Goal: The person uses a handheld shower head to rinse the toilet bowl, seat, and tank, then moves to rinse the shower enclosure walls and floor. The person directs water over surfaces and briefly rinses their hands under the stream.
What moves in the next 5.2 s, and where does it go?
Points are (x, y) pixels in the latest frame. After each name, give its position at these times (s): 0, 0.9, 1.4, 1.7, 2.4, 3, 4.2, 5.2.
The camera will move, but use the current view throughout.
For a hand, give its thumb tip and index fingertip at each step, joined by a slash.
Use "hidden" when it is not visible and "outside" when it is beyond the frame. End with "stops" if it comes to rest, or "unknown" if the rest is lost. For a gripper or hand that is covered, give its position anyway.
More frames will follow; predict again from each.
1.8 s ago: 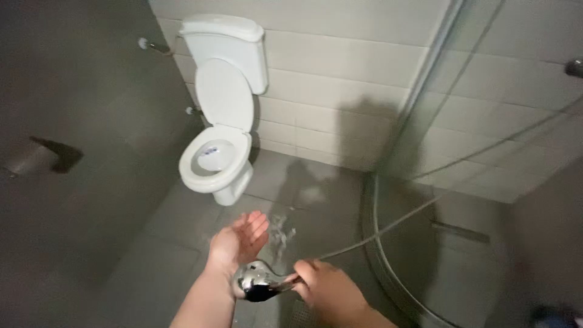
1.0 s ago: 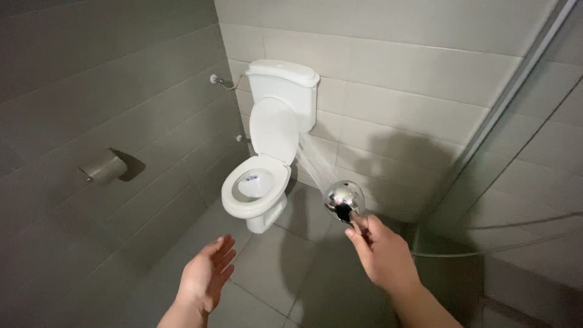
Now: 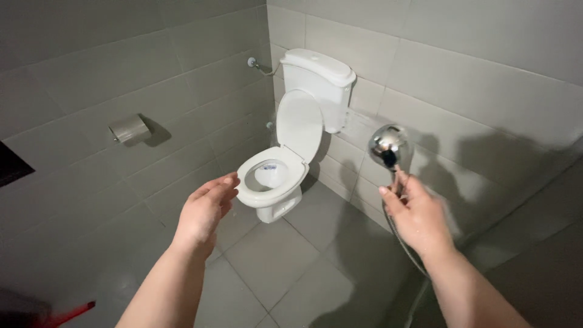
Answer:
chrome handheld shower head: (391, 155) (440, 95) (456, 74) (447, 62) (422, 21) (451, 63) (422, 101) (348, 143)
left hand: (230, 179)/(235, 175) (187, 138)/(198, 138) (192, 136)/(202, 138) (209, 135)/(219, 137) (217, 145)/(227, 147) (207, 150)/(217, 153) (206, 147)/(216, 150) (202, 149)/(213, 150)
right hand: (386, 191)/(395, 182) (413, 132)/(419, 143) (430, 115)/(437, 123) (426, 104)/(429, 114) (406, 65)/(413, 76) (433, 104)/(440, 115) (409, 134)/(419, 137) (361, 167)/(376, 164)

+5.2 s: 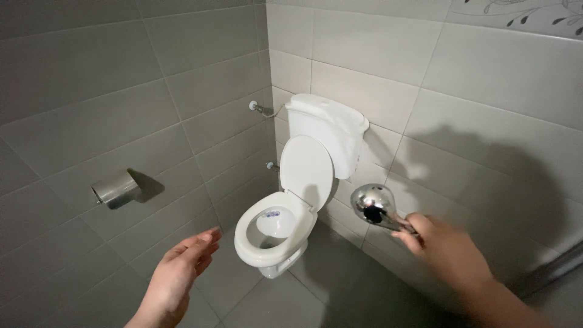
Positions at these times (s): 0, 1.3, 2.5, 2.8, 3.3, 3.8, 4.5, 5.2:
chrome handheld shower head: (378, 208) (356, 221) (377, 204) (380, 199) (392, 216) (389, 224) (391, 219) (400, 212)
left hand: (207, 236)/(220, 230) (205, 247)/(218, 243) (211, 252)/(223, 250) (210, 254)/(224, 253) (210, 257)/(222, 253) (213, 260)/(224, 257) (199, 263)/(211, 259) (189, 263)/(202, 257)
right hand: (398, 239)/(414, 235) (377, 250)/(385, 244) (389, 238)/(398, 233) (394, 234)/(402, 229) (404, 251)/(410, 246) (400, 256)/(406, 264) (402, 251)/(407, 251) (404, 246)/(413, 241)

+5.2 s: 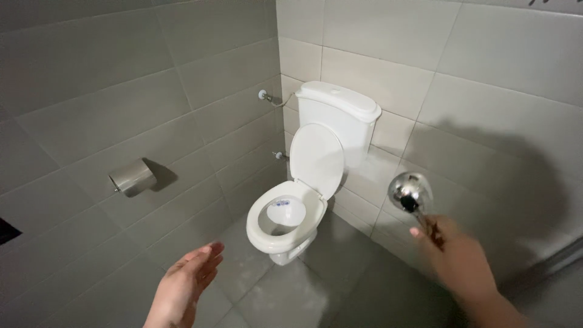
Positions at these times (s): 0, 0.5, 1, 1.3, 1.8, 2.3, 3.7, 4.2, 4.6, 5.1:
chrome handheld shower head: (412, 199) (410, 193) (409, 193) (415, 195) (406, 221) (422, 190) (446, 185) (422, 178) (436, 179) (408, 184)
left hand: (207, 249)/(218, 244) (208, 247)/(220, 243) (207, 247)/(221, 241) (201, 247)/(213, 244) (196, 251)/(206, 249) (192, 258)/(205, 254) (222, 278)/(235, 270) (213, 276)/(227, 267) (203, 270)/(218, 258) (206, 252)/(221, 242)
right hand: (416, 232)/(424, 227) (414, 226)/(422, 225) (414, 227)/(421, 226) (418, 229)/(425, 233) (411, 255)/(420, 248) (420, 227)/(432, 221) (451, 225)/(456, 219) (429, 216)/(429, 212) (440, 217)/(445, 224) (415, 223)/(421, 212)

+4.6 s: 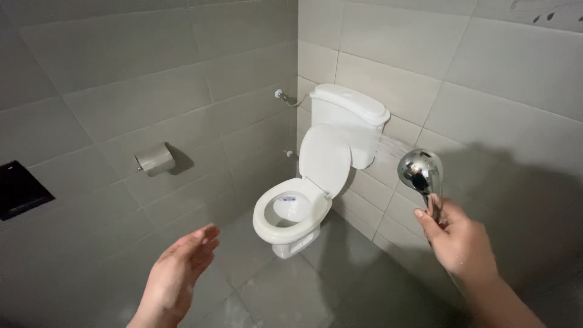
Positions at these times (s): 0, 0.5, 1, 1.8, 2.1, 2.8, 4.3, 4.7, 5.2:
chrome handheld shower head: (422, 178) (394, 180) (397, 191) (361, 204) (344, 209) (336, 215) (326, 249) (330, 252) (340, 254)
left hand: (199, 233)/(214, 227) (202, 216)/(217, 212) (196, 218)/(209, 214) (190, 230)/(204, 225) (192, 233)/(205, 231) (201, 247)/(213, 244) (223, 263)/(232, 261) (224, 261)/(235, 259) (227, 259)/(236, 258)
right hand: (421, 213)/(426, 220) (395, 216)/(405, 208) (395, 227)/(400, 229) (364, 238)/(371, 240) (352, 243)/(359, 240) (344, 247)/(349, 249) (335, 277)/(340, 278) (337, 281)/(341, 276) (343, 282)/(349, 285)

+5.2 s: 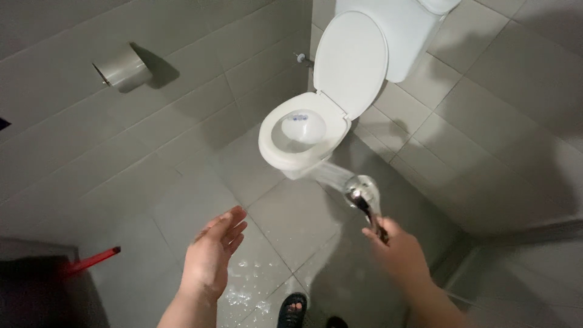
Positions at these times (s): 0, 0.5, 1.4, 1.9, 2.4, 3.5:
chrome handheld shower head: (363, 199) (384, 190) (414, 163) (393, 150) (371, 150) (338, 178)
left hand: (228, 216)/(240, 210) (233, 211)/(244, 206) (235, 205)/(248, 201) (233, 209)/(246, 204) (227, 206)/(240, 200) (222, 204)/(236, 200)
right hand: (366, 232)/(371, 232) (379, 225)/(389, 223) (403, 198)/(407, 207) (387, 188)/(393, 180) (370, 185)/(377, 194) (351, 211)/(357, 210)

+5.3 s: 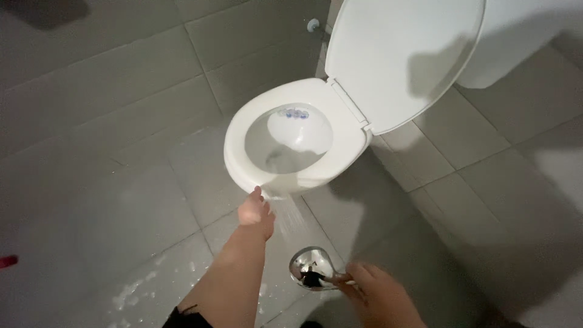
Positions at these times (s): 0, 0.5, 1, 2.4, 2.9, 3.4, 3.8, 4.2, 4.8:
chrome handheld shower head: (316, 272) (342, 232) (392, 204) (447, 173) (425, 170) (423, 190) (430, 213) (405, 226) (549, 183)
white toilet seat ring: (294, 138) (313, 106) (343, 80) (355, 68) (359, 81) (369, 85) stops
left hand: (265, 205)/(262, 199) (279, 146)/(275, 158) (326, 110)/(328, 112) (446, 70)/(403, 68) (390, 105)/(392, 110) (368, 114)/(388, 134) (270, 105)/(296, 117) (85, 136)/(161, 138) (25, 158)/(116, 145)
right hand: (340, 286)/(346, 285) (367, 251)/(375, 258) (418, 234)/(413, 233) (461, 214)/(459, 212) (442, 213)/(443, 218) (441, 242)/(449, 251) (446, 277)/(461, 272) (426, 298)/(448, 302) (556, 285)/(572, 283)

